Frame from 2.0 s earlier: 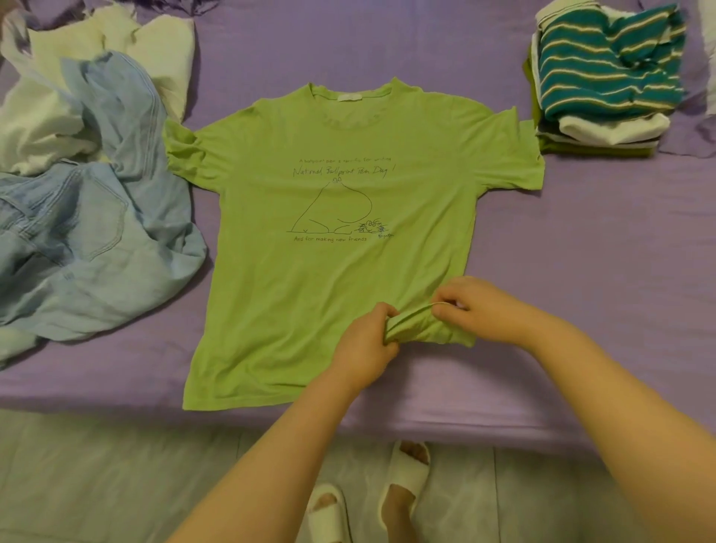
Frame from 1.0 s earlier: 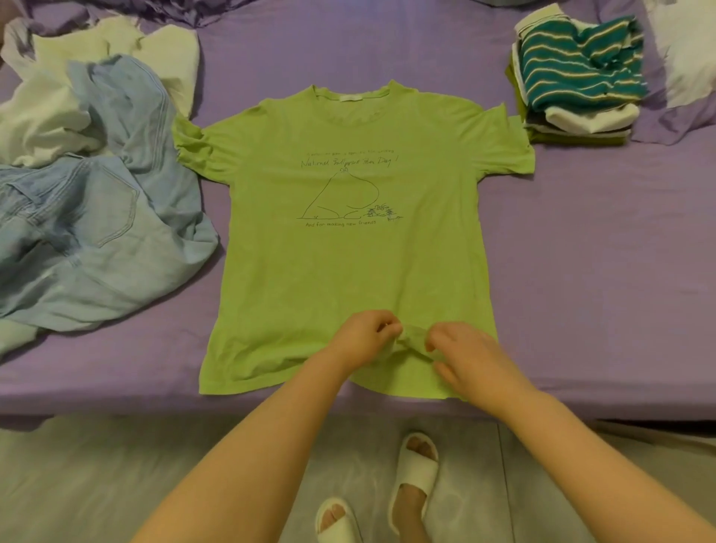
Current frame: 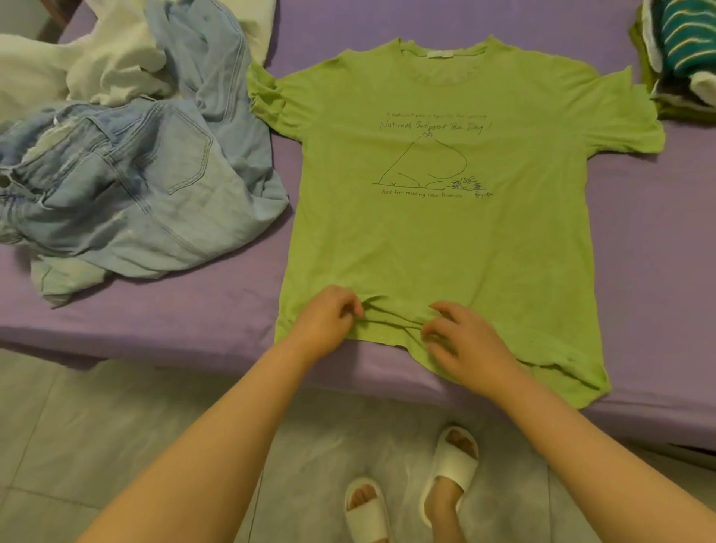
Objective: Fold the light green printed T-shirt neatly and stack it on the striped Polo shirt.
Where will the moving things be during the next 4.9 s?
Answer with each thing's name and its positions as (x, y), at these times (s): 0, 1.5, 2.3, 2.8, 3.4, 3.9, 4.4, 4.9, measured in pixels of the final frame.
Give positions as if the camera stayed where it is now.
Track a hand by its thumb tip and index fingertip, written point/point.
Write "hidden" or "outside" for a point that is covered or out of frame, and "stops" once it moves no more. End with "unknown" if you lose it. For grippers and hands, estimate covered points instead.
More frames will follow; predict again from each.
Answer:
light green printed T-shirt: (440, 207) (446, 207) (412, 210) (411, 221) (411, 221) (411, 221) (411, 221) (435, 169)
left hand: (343, 317)/(359, 316) (252, 330)/(254, 312) (523, 364)/(536, 335) (535, 384)/(558, 364) (531, 335)/(557, 303) (518, 250)/(545, 218) (547, 165)/(569, 125) (577, 125)/(582, 91)
right hand: (430, 348)/(427, 342) (397, 359)/(383, 349) (592, 389)/(574, 364) (595, 371)/(606, 345) (596, 320)/(580, 291) (585, 247)/(575, 218) (589, 180)/(585, 159) (633, 125)/(679, 130)

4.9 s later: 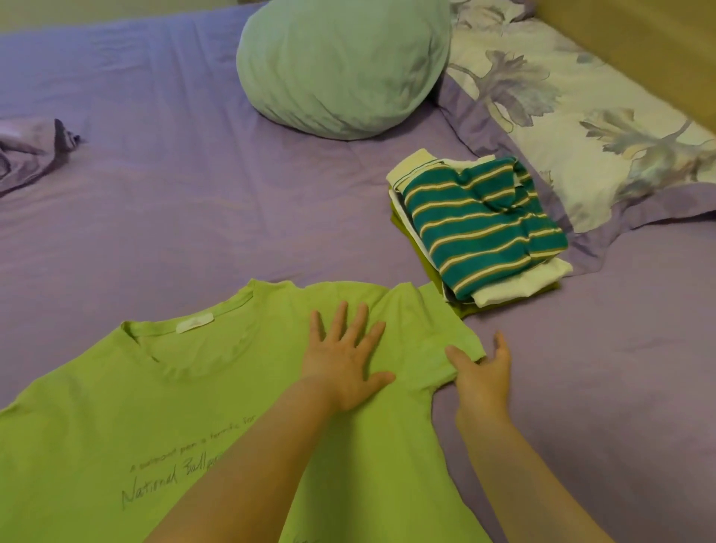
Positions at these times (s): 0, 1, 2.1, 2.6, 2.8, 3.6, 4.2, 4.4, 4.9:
light green printed T-shirt: (252, 476) (222, 506) (264, 526) (264, 526) (222, 518) (279, 498) (292, 516) (291, 542) (291, 542)
left hand: (395, 368)/(381, 314) (325, 307)/(322, 317) (201, 490)/(189, 437) outside outside outside/(17, 529) (76, 485)/(76, 428) (46, 502)/(64, 430) outside
right hand: (449, 348)/(491, 331) (409, 420)/(389, 371) (253, 468)/(268, 424) outside outside (58, 498)/(22, 440) (89, 473)/(107, 389) (114, 471)/(113, 410) outside/(85, 528)

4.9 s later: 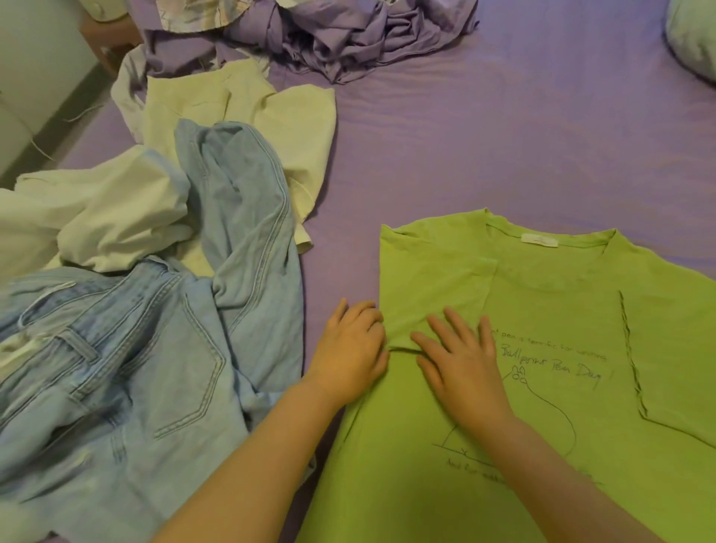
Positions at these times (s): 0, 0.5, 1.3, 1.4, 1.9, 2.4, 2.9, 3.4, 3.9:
light green printed T-shirt: (515, 453) (515, 453) (515, 453) (515, 453) (516, 461) (522, 469) (532, 468) (545, 395) (534, 344)
left hand: (383, 351)/(374, 348) (404, 385)/(394, 333) outside outside outside outside outside (517, 324)/(474, 331) (504, 220)/(485, 229)
right hand: (420, 357)/(416, 340) (436, 426)/(439, 379) outside outside outside outside outside (668, 353)/(706, 390) (635, 238)/(644, 258)

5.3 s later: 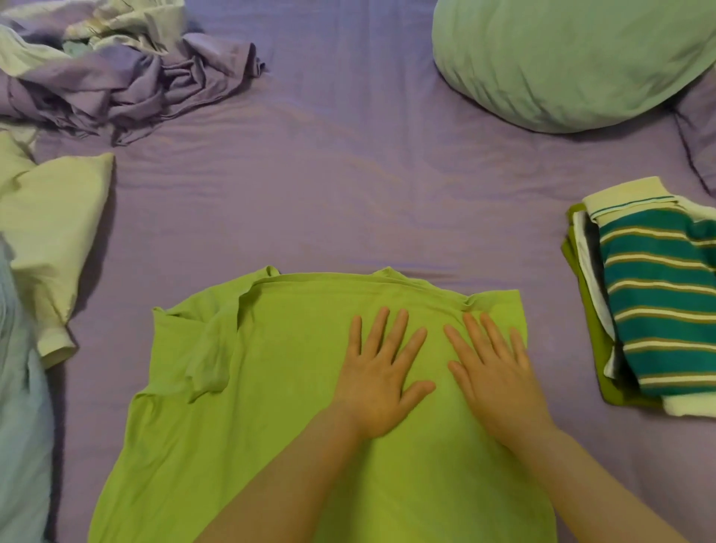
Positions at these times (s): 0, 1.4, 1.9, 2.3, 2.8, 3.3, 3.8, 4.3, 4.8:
light green printed T-shirt: (336, 420) (336, 420) (336, 420) (316, 405) (333, 408) (240, 412) (226, 406) (245, 395) (236, 409)
left hand: (432, 377)/(416, 334) (246, 421)/(245, 393) (464, 534)/(463, 524) outside/(536, 515) (533, 523)/(511, 509) (205, 494)/(191, 510) (85, 514)/(71, 530) (154, 467)/(133, 453) (125, 497)/(110, 537)
right hand: (450, 352)/(453, 334) (300, 392)/(312, 349) (473, 403)/(490, 340) (486, 374)/(516, 318) (477, 350)/(490, 295) (308, 307)/(318, 242) (154, 334)/(168, 274) (222, 468)/(227, 424) (301, 497)/(310, 456)

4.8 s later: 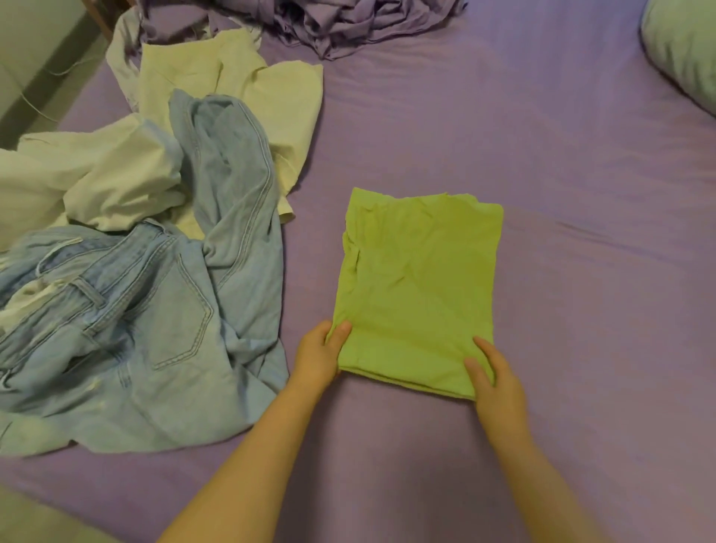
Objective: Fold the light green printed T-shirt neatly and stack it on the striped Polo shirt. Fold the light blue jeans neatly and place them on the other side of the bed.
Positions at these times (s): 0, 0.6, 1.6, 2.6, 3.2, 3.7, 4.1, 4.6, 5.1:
light green printed T-shirt: (420, 291) (466, 393) (462, 377) (630, 342) outside outside outside stops
left hand: (346, 323)/(345, 341) (393, 458)/(369, 399) (388, 364)/(368, 346) (543, 278)/(528, 291) outside outside outside (656, 505)/(614, 483) outside
right hand: (467, 361)/(473, 338) (551, 486)/(541, 455) (517, 360)/(520, 342) outside/(711, 329) outside outside outside outside/(706, 430) outside

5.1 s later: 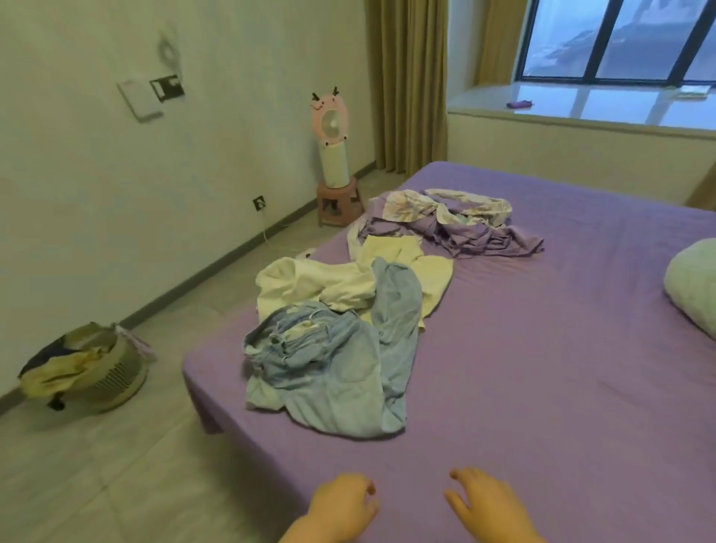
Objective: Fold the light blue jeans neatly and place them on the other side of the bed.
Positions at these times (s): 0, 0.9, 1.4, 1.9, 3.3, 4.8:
light blue jeans: (341, 364) (341, 364) (341, 364) (336, 377) (473, 277) outside
left hand: (379, 500)/(374, 485) (243, 371)/(248, 367) (274, 314)/(275, 318) (297, 312)/(304, 309) (388, 77)/(409, 77) outside
right hand: (433, 480)/(444, 460) (298, 363)/(309, 356) (317, 329)/(325, 327) (312, 331)/(319, 332) (701, 154)/outside unknown

